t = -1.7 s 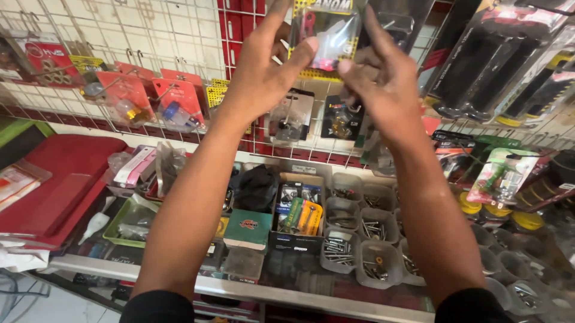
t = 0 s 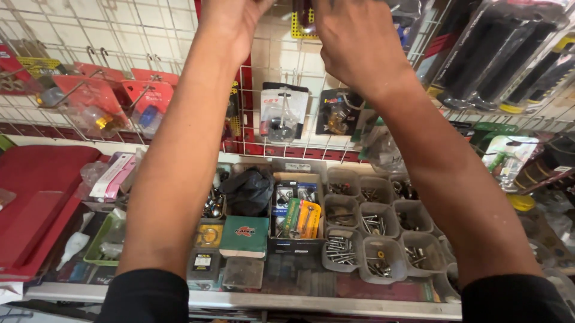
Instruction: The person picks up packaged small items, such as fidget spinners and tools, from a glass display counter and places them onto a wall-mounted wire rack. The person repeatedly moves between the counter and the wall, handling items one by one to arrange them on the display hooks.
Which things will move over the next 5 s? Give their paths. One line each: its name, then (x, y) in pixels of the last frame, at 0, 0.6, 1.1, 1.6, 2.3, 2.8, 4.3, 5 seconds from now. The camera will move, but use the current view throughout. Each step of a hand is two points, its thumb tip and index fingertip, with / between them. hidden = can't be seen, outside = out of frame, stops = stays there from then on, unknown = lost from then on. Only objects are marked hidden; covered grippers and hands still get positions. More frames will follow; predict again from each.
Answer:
right hand: (333, 34)/(324, 7) (345, 54)/(334, 14) (403, 55)/(389, 20) (403, 114)/(413, 71) outside outside outside outside

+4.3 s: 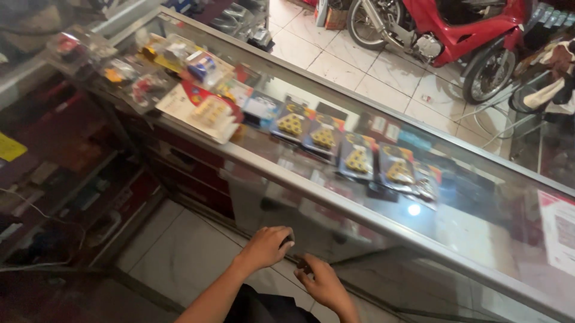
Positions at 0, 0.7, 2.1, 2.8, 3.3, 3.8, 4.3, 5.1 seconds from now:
yellow blister pack with gold part: (153, 49) (153, 49) (158, 22) outside (158, 23) (185, 39) (194, 36) (183, 36)
yellow blister pack with silver part: (176, 52) (176, 52) (166, 44) (169, 42) (173, 43) (190, 33) (190, 28) (189, 39)
red blister pack with blue part: (203, 68) (203, 68) (203, 68) (203, 68) (203, 68) (203, 68) (203, 68) (199, 57)
left hand: (291, 245)/(288, 239) (152, 180)/(158, 176) (154, 23)/(154, 17) outside (147, 16)/(146, 6) (175, 31)/(173, 21) (182, 28)/(178, 12) (193, 28)/(208, 11)
right hand: (295, 271)/(297, 258) (185, 189)/(180, 172) (154, 48)/(152, 27) (161, 58)/(168, 18) (171, 58)/(174, 20) (191, 46)/(191, 8) (190, 45)/(191, 6) (186, 70)/(195, 40)

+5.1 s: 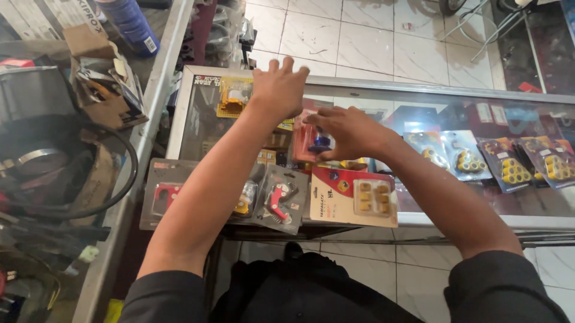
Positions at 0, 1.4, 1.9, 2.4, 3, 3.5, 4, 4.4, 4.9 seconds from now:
yellow blister pack with silver part: (286, 117) (294, 100) (282, 97) stops
red blister pack with blue part: (314, 136) (325, 100) (320, 102) (322, 97) stops
green-orange blister pack with gold part: (354, 162) (354, 162) (354, 162) (354, 162) (368, 151) (366, 116) (358, 115) (354, 105) (354, 105)
blue KNZ blister pack: (387, 154) (387, 154) (387, 154) (387, 154) (400, 153) (398, 121) (387, 108) (399, 107) (385, 98)
blister pack of yellow rollers: (429, 152) (429, 152) (429, 152) (429, 152) (429, 152) (429, 152) (429, 152) (433, 128) (438, 125)
left hand: (290, 104)/(299, 74) (283, 109)/(291, 71) (294, 88)/(263, 81) (354, 137)/(367, 122) (367, 157)/(377, 135) (366, 118)/(375, 98) (358, 117)/(365, 94) (384, 124)/(397, 100) (396, 132)/(411, 117)
right hand: (321, 164)/(306, 120) (325, 122)/(328, 67) (318, 87)/(337, 83) (387, 138)/(378, 115) (402, 168)/(395, 143) (403, 130)/(397, 108) (391, 117)/(382, 95) (428, 144)/(424, 116) (429, 151)/(435, 117)

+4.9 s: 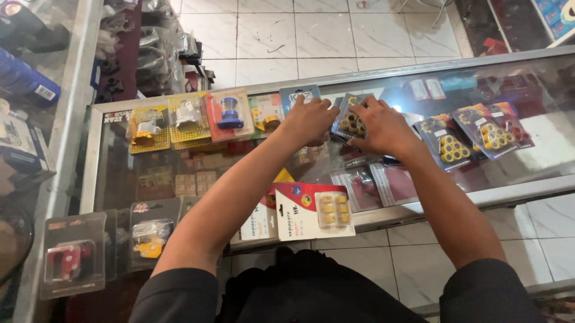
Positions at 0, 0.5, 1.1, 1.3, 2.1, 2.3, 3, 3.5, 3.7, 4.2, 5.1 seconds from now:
yellow blister pack with gold part: (148, 128) (148, 128) (148, 128) (148, 128) (148, 128) (148, 128) (148, 128) (152, 111) (140, 117) (145, 129) (548, 289)
blue KNZ blister pack: (299, 100) (304, 102) (303, 104) (302, 106) (308, 108) (307, 108) (304, 113) stops
blister pack of yellow rollers: (351, 119) (349, 117) (352, 102) (350, 107) stops
left hand: (319, 133)/(331, 113) (304, 128)/(317, 111) (315, 137)/(332, 115) (316, 146)/(335, 123) (306, 127)/(315, 116) (298, 127)/(315, 114) (165, 90)/(149, 82) (154, 120)/(127, 110) (142, 117)/(102, 106) (110, 139)/(93, 113) outside/(574, 271)
right hand: (352, 147)/(352, 110) (355, 141)/(348, 109) (352, 127)/(349, 95) (355, 129)/(345, 101) (348, 133)/(334, 105) (350, 132)/(333, 105) (263, 112)/(258, 90) (144, 115)/(134, 92) (134, 117)/(133, 92) (131, 163)/(146, 114) outside

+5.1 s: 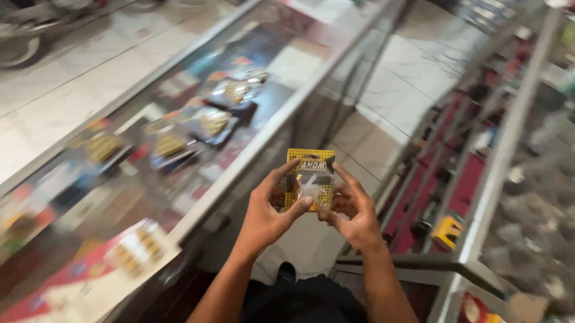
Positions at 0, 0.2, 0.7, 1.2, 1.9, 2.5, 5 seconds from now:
yellow blister pack with gold part: (310, 179) (368, 161) (464, 138) (508, 84) outside outside outside
left hand: (308, 202)/(295, 161) (366, 179)/(360, 144) (451, 148)/(469, 121) (491, 88)/(511, 61) outside outside outside
right hand: (318, 215)/(333, 167) (365, 191)/(383, 156) (455, 153)/(476, 144) (501, 90)/(524, 91) outside outside outside

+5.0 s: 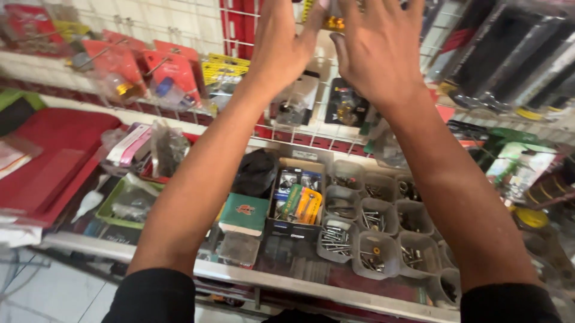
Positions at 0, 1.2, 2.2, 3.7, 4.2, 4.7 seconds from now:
left hand: (323, 8)/outside outside outside unknown
right hand: (342, 40)/outside outside outside unknown

